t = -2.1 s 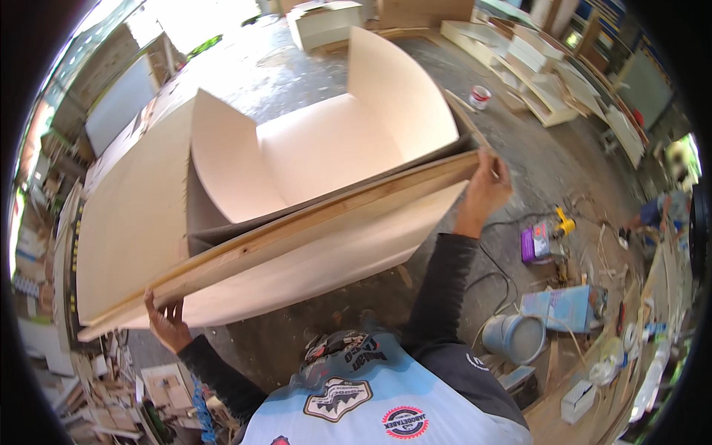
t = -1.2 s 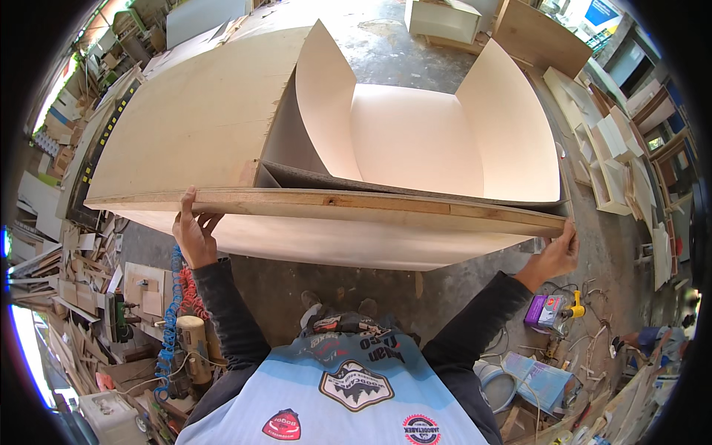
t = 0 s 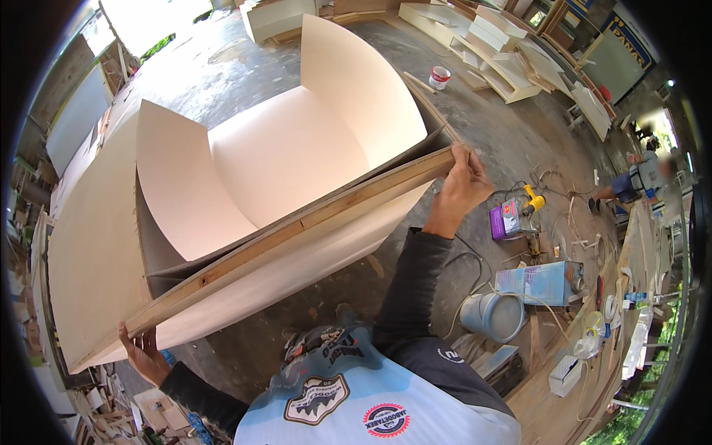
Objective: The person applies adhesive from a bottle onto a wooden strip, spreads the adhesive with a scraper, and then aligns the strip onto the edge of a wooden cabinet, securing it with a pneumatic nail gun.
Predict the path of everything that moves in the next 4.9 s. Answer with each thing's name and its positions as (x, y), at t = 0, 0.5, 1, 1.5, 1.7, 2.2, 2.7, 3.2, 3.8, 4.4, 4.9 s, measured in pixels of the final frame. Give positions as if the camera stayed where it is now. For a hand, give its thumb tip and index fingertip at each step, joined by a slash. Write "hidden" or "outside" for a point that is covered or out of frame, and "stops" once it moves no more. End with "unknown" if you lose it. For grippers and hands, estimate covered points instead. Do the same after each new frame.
long wooden strip: (267, 244) (273, 236) (268, 238) (272, 237) (266, 241) (256, 250) (242, 268) (200, 292) (175, 301) (140, 314) (118, 331)
left hand: (118, 328)/(124, 320) (118, 330)/(121, 320) (116, 328)/(122, 321) (118, 330)/(123, 323) (117, 328)/(124, 321) (117, 332)/(126, 326) (118, 333)/(128, 328) (123, 330)/(133, 325) (125, 324)/(137, 322) (103, 372)/(111, 366) (75, 362)/(78, 361)
right hand: (456, 145)/(456, 146) (463, 145)/(458, 146) (448, 147)/(446, 150) (454, 149)/(453, 149) (456, 147)/(454, 146) (463, 147)/(459, 149) (468, 148)/(464, 151) (474, 144)/(473, 149) (488, 145)/(488, 145) (193, 311)/(177, 297) (209, 291)/(211, 266)

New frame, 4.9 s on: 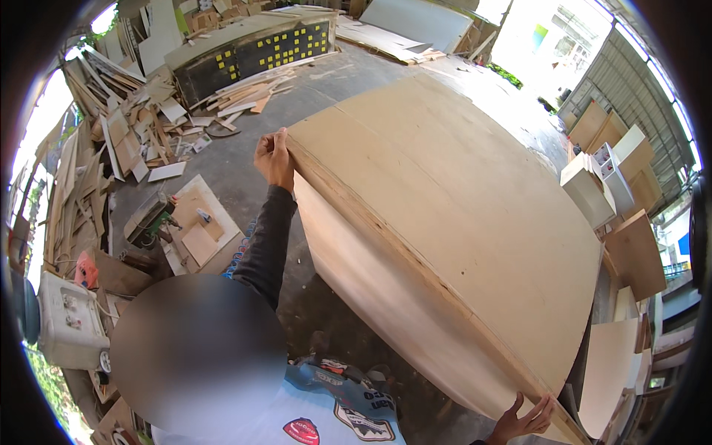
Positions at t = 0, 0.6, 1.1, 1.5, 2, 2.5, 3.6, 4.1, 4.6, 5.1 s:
long wooden strip: (428, 278) (408, 269) (457, 337) (457, 343) (442, 324) (439, 313) (419, 285) (459, 337) (490, 346) (521, 375)
left hand: (280, 130)/(282, 136) (278, 134)/(279, 139) (270, 140)/(260, 127) (268, 132)/(256, 121) (274, 135)/(267, 126) (276, 135)/(270, 128) (273, 134)/(274, 142) (270, 135)/(263, 125) (325, 150)/(301, 132) (506, 384)/(533, 375)
right hand: (522, 394)/(547, 396) (527, 397)/(549, 402) (525, 400)/(541, 403) (522, 400)/(538, 401) (502, 381)/(515, 370) (507, 377)/(518, 368) (511, 377)/(523, 369) (497, 371)/(505, 366) (520, 428)/(529, 432) outside

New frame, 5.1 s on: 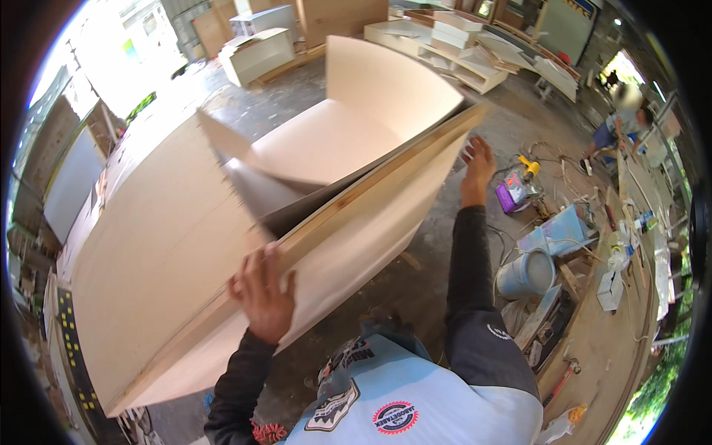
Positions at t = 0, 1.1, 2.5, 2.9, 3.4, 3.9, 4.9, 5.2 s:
long wooden strip: (284, 254) (307, 240) (303, 278) (301, 286) (304, 292) (300, 283) (142, 281) (142, 281)
left hand: (288, 277)/(268, 252) (265, 282)/(248, 267) (281, 282)/(260, 271) (284, 283)/(262, 275) (283, 287)/(257, 275) (282, 281)/(257, 268) outside outside
right hand: (473, 140)/(472, 135) (473, 106)/(470, 111) (473, 117)/(483, 109) (484, 108)/(483, 104) (477, 114)/(486, 104) (477, 114)/(485, 101) (303, 324)/(309, 325) (264, 360)/(275, 360)

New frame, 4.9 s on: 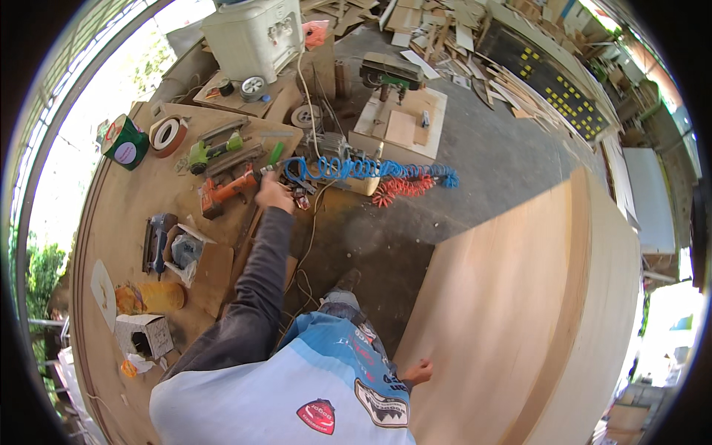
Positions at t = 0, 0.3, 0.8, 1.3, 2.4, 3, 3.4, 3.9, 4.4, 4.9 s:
long wooden strip: (573, 300) (573, 300) (573, 300) (573, 300) (573, 300) outside outside stops
orange pneumatic nail gun: (222, 192) (222, 197) (221, 180) (477, 373) outside outside outside outside stops
left hand: (274, 171)/(278, 179) (232, 183)/(234, 190) (229, 168)/(231, 172) (447, 372)/(453, 355) outside outside outside stops
right hand: (426, 361)/(419, 360) (445, 311)/(435, 317) (419, 326)/(411, 332) (441, 424)/(467, 436) outside outside outside outside outside outside

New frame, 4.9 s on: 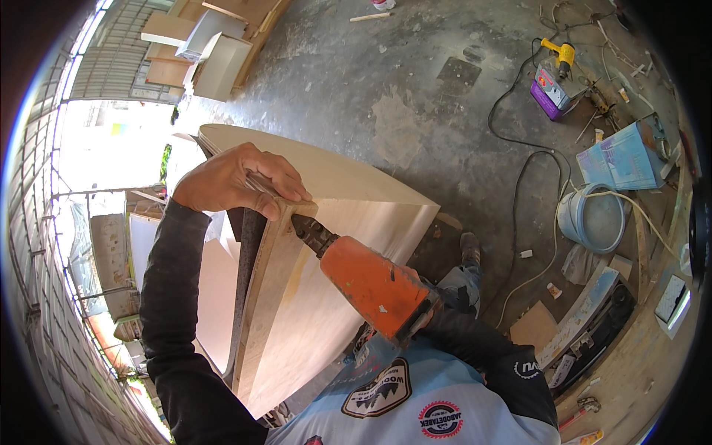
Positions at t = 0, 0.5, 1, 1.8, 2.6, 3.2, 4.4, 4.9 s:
long wooden strip: (261, 289) (261, 289) (261, 287) (262, 290) (263, 287) (262, 290) (270, 355) (256, 362)
orange pneumatic nail gun: (369, 280) (365, 278) (363, 275) (366, 273) (371, 266) (371, 267) (403, 346) (350, 366)
left hand: (274, 227)/(292, 202) (278, 223)/(293, 201) (276, 223)/(292, 200) (276, 227)/(307, 179) (274, 231)/(311, 163) (274, 229)/(311, 158) (266, 391)/(239, 405) (258, 372)/(239, 379)
right hand: (364, 325)/(352, 274) (359, 316)/(350, 272) (355, 309)/(346, 272) (360, 307)/(349, 276) (382, 305)/(366, 278) (373, 303)/(361, 278) (391, 378)/(380, 314) (346, 377)/(344, 367)

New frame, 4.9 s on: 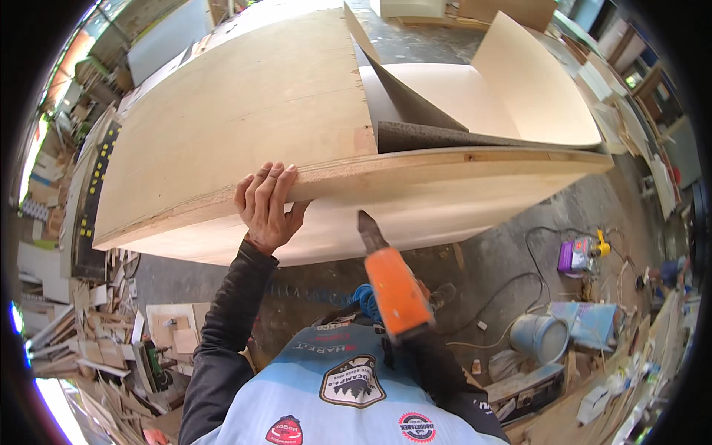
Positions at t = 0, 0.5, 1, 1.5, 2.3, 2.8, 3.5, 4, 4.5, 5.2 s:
long wooden strip: (339, 178) (337, 176) (336, 172) (354, 168) stops
orange pneumatic nail gun: (393, 284) (383, 249) (371, 248) (362, 254) stops
left hand: (309, 191)/(290, 169) (315, 189)/(297, 164) (312, 187)/(293, 161) (334, 184)/(312, 156) (331, 182)/(310, 156) stops
right hand: (379, 292)/(373, 281) (356, 277)/(358, 265) (349, 271)/(353, 255) (352, 275)/(361, 243) (342, 275)/(354, 239) (343, 275)/(354, 238) (347, 270)/(357, 237) (343, 277)/(359, 240) (342, 284)/(357, 243) (346, 276)/(359, 243)

